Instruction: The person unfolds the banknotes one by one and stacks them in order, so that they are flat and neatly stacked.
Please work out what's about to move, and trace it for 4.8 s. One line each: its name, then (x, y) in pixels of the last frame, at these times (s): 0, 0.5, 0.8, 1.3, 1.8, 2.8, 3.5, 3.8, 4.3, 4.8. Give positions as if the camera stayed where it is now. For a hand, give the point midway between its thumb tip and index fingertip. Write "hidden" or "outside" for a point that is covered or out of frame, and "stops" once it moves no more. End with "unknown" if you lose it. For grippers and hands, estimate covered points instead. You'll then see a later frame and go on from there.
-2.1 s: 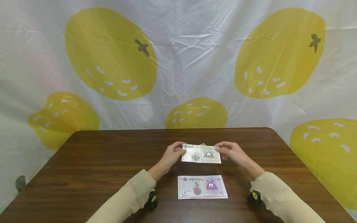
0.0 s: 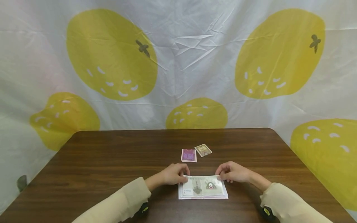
left hand: (189, 175) (189, 175) (189, 176) (189, 166) (182, 152) (183, 147) (186, 151) (189, 154) (189, 154) (190, 148)
right hand: (217, 174) (217, 175) (217, 176) (219, 163) (216, 151) (205, 148) (200, 150) (200, 152) (201, 154) (202, 148)

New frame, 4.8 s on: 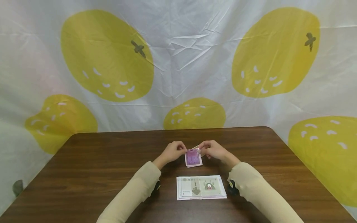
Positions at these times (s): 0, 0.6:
magenta banknote: (193, 158) (196, 145)

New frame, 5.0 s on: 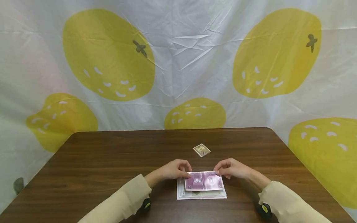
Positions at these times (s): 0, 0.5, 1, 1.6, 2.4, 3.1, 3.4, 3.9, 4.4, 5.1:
left hand: (192, 171) (191, 175) (191, 176) (189, 172) (189, 153) (190, 145) (192, 144) (195, 146) (197, 149) (196, 153)
right hand: (215, 169) (214, 173) (214, 175) (214, 172) (218, 148) (215, 145) (213, 146) (210, 148) (208, 149) (208, 152)

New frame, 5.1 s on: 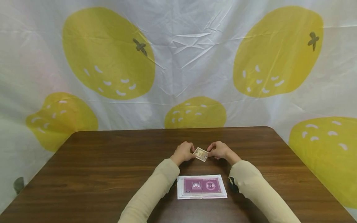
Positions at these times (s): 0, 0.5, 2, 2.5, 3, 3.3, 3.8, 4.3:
small brown banknote: (201, 154) (201, 154) (200, 152) (200, 152) (199, 146) (198, 150) stops
left hand: (196, 152) (195, 153) (195, 145) (196, 146) stops
right hand: (208, 151) (208, 151) (207, 146) (207, 145) (208, 144) (207, 145) (205, 147) (205, 149)

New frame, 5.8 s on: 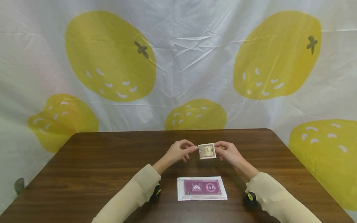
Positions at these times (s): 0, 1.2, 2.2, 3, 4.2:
small brown banknote: (207, 151) (206, 155) (202, 157) (204, 175) (203, 187)
left hand: (197, 144) (200, 145) (196, 149) (192, 166) (190, 179)
right hand: (213, 146) (211, 149) (215, 152) (218, 167) (216, 179)

